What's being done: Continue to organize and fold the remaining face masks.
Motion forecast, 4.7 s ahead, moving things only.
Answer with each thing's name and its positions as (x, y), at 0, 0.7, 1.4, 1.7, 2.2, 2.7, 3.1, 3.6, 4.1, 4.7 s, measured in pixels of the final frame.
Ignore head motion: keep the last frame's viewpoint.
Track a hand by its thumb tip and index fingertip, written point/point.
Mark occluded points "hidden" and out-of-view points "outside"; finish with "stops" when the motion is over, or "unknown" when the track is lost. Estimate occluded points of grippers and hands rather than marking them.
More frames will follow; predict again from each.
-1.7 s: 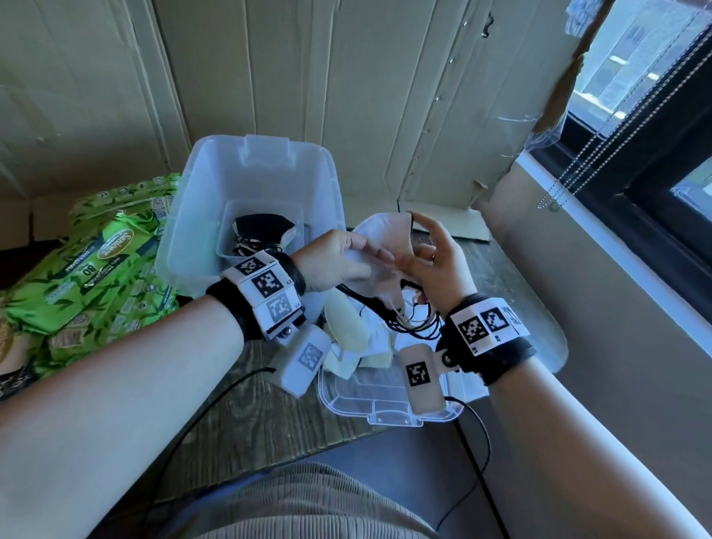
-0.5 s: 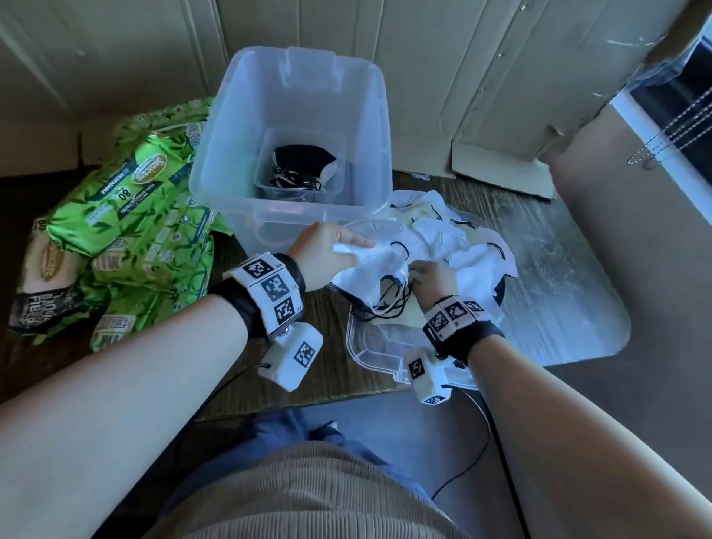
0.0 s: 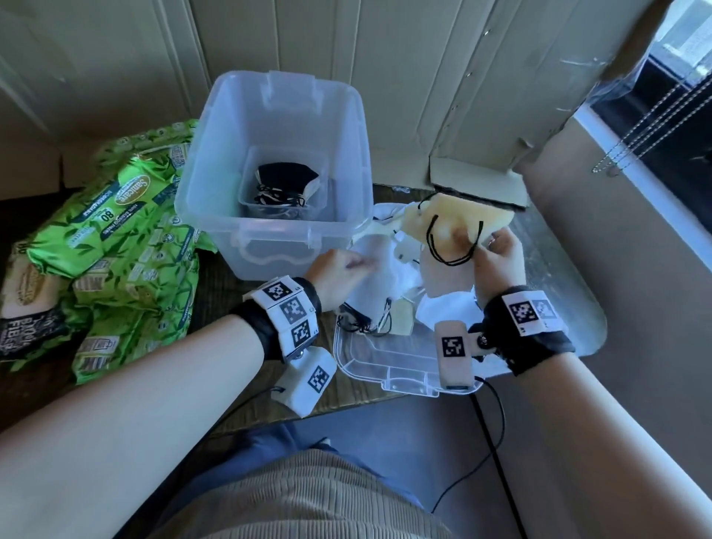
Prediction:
stack of folded face masks: (372, 278) (379, 266) (395, 253) (397, 249) (402, 234) (395, 240) (386, 251) (388, 261) (382, 265) (385, 255)
pale yellow face mask: (458, 226) (426, 255) (437, 256) (456, 245) (457, 237) (445, 252) (447, 266) (428, 324) (404, 305) (401, 289)
left hand: (376, 260)/(378, 265) (405, 271)/(394, 203) (421, 280)/(415, 253) (419, 271)/(415, 248) (409, 256)/(417, 243) (404, 287)/(405, 268) (391, 281)/(391, 273) (385, 289)/(395, 290) (389, 289)/(394, 290) (387, 299)/(389, 281)
right hand: (453, 230)/(459, 225) (461, 236)/(455, 242) (468, 255)/(459, 250) (497, 237)/(491, 238) (507, 227)/(493, 220) (479, 262)/(476, 254) (484, 290)/(471, 289) (420, 335)/(451, 299) (414, 289)/(427, 290) (397, 281)/(423, 260)

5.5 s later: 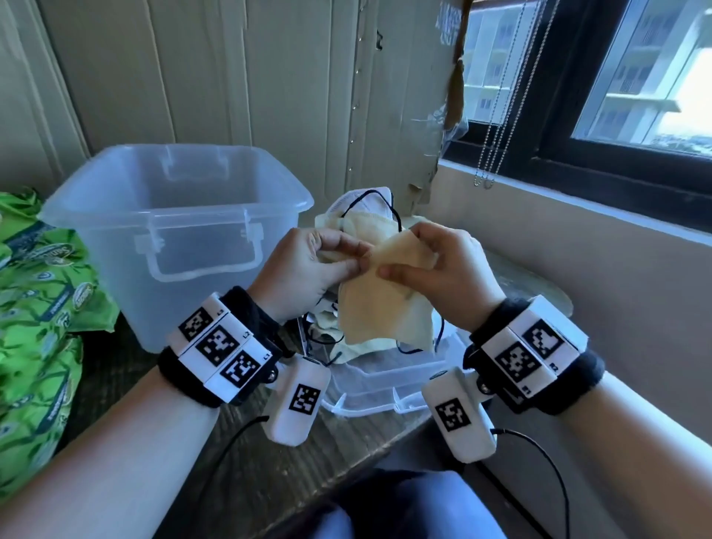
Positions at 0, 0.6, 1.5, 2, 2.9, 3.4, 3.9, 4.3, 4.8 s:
stack of folded face masks: (362, 223) (352, 245) (336, 216) (340, 212) (354, 218) (358, 228) (357, 229) (367, 236) (364, 242)
pale yellow face mask: (386, 295) (452, 231) (360, 267) (361, 264) (370, 286) (369, 290) (376, 292) (381, 290) (382, 292)
left hand: (371, 262)/(374, 253) (344, 252)/(355, 241) (352, 237)/(352, 254) (349, 243)/(349, 234) (371, 256)/(366, 235) (370, 263)/(362, 218) (366, 258)/(368, 251) (369, 260)/(352, 247) (364, 273)/(359, 216)
right hand: (373, 269)/(399, 258) (469, 207)/(483, 211) (370, 243)/(371, 218) (385, 236)/(389, 219) (376, 248)/(385, 230) (362, 268)/(387, 251) (392, 253)/(402, 250) (406, 229)/(417, 233) (403, 237)/(412, 235)

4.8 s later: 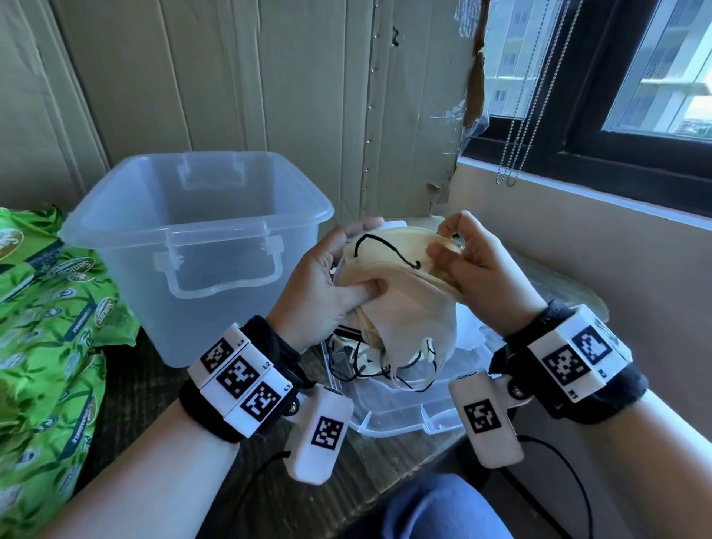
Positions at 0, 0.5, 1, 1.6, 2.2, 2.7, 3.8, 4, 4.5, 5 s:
stack of folded face masks: (389, 253) (383, 272) (380, 280) (376, 295) (377, 306) (374, 300) (381, 267) (368, 270) (379, 255) (396, 283)
pale yellow face mask: (409, 306) (405, 290) (402, 297) (413, 296) (414, 306) (415, 306) (414, 332) (444, 288) (403, 315) (409, 283)
left hand: (390, 286)/(384, 226) (376, 274)/(376, 269) (377, 274)/(383, 266) (350, 236)/(379, 271) (375, 262)/(381, 275) (374, 275)/(386, 271) (358, 270)/(370, 255) (347, 267)/(361, 245) (365, 273)/(385, 243) (375, 231)/(390, 241)
right hand: (430, 246)/(441, 245) (421, 256)/(426, 242) (409, 275)/(427, 266) (420, 266)/(412, 240) (433, 264)/(438, 242) (436, 261)/(449, 258) (412, 302)/(432, 292) (453, 266)/(473, 263) (402, 278)/(416, 274) (431, 237)/(449, 241)

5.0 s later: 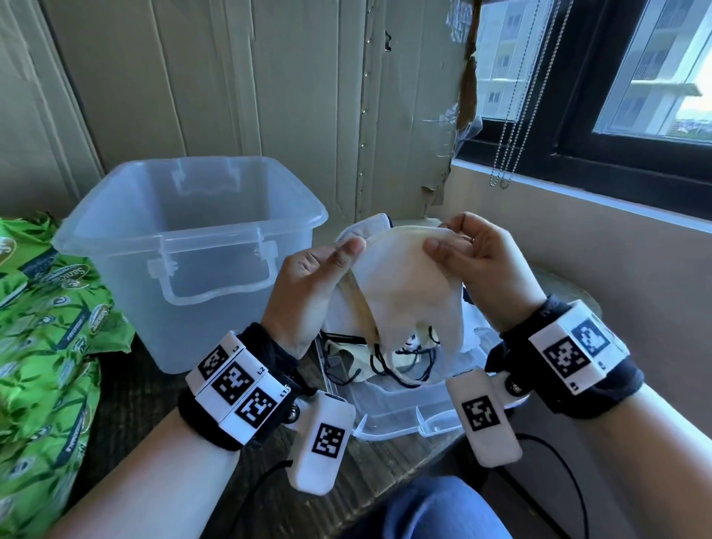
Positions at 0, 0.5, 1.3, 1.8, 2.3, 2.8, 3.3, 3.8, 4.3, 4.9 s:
stack of folded face masks: (389, 287) (384, 289) (383, 283) (382, 289) (390, 280) (383, 307) (365, 294) (375, 298) (383, 304) (388, 282)
pale yellow face mask: (403, 287) (392, 292) (388, 283) (385, 289) (412, 269) hidden hidden hidden hidden hidden
left hand: (367, 236)/(384, 246) (375, 267)/(368, 235) (378, 259)/(370, 241) (370, 267)/(371, 246) (353, 265)/(360, 246) (393, 282)/(396, 285) (350, 274)/(365, 224) (357, 275)/(371, 245) (374, 282)/(387, 253) (361, 262)/(352, 221)
right hand: (423, 241)/(441, 245) (417, 253)/(433, 250) (424, 247)/(441, 251) (404, 276)/(411, 248) (441, 237)/(443, 231) (389, 271)/(399, 229) (397, 324)/(398, 281) (393, 273)/(403, 256) (396, 270)/(410, 264) (399, 280)/(395, 262)

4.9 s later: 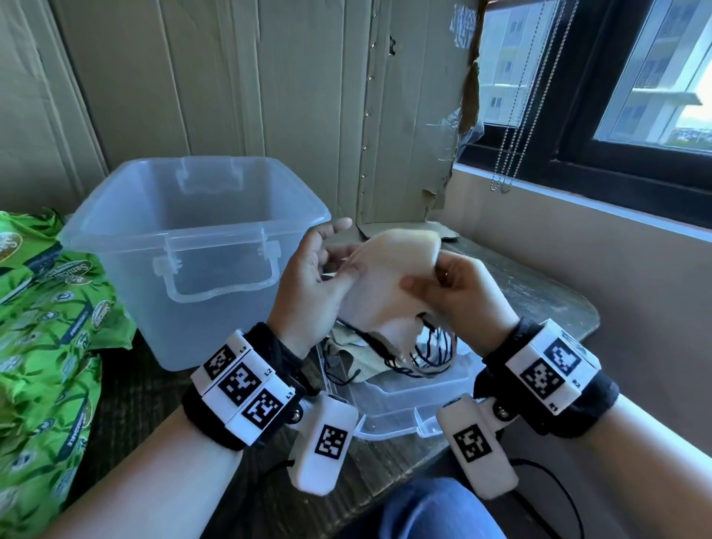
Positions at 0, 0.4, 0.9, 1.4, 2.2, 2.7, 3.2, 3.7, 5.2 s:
stack of folded face masks: (389, 283) (390, 273) (362, 271) (336, 278) (347, 296) (346, 305) (337, 304) (339, 302) (334, 291)
white face mask: (445, 330) (445, 330) (445, 330) (445, 330) (406, 234) (370, 282) (359, 287) (361, 291) (377, 282)
left hand: (363, 263)/(355, 222) (378, 261)/(337, 207) (336, 276)/(370, 261) (324, 261)/(344, 254) (353, 264)/(348, 284) (367, 275)/(372, 284) (372, 279)/(359, 287) (356, 276)/(347, 264) (351, 262)/(357, 280)
right hand: (400, 282)/(396, 264) (385, 307)/(394, 254) (413, 303)/(408, 272) (406, 327)/(385, 287) (413, 234)/(418, 246) (360, 315)/(359, 306) (386, 318)/(345, 319) (404, 308)/(365, 305) (412, 278)/(383, 276)

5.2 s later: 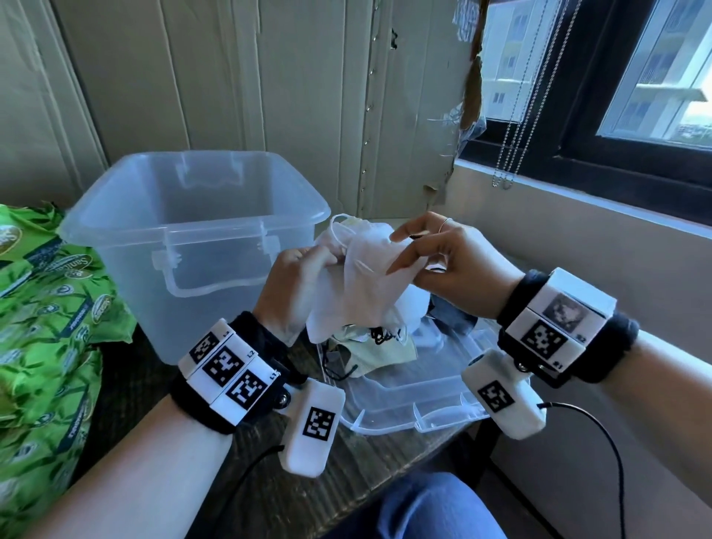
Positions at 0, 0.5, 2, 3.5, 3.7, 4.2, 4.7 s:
stack of folded face masks: (334, 287) (346, 275) (353, 280) (349, 285) (356, 289) (352, 269) (369, 284)
white face mask: (376, 278) (384, 286) (380, 297) (402, 277) (424, 223) (381, 293) (386, 298)
left hand: (351, 257)/(357, 275) (371, 276)/(373, 265) (378, 256)/(375, 268) (364, 274)/(369, 258) (356, 259)/(371, 266) (365, 264)/(373, 276) (386, 287)/(388, 278)
right hand: (412, 274)/(382, 271) (417, 269)/(411, 228) (374, 292)/(375, 296) (405, 247)/(422, 236) (420, 215)/(437, 213) (382, 271)/(388, 249) (375, 275)/(374, 228)

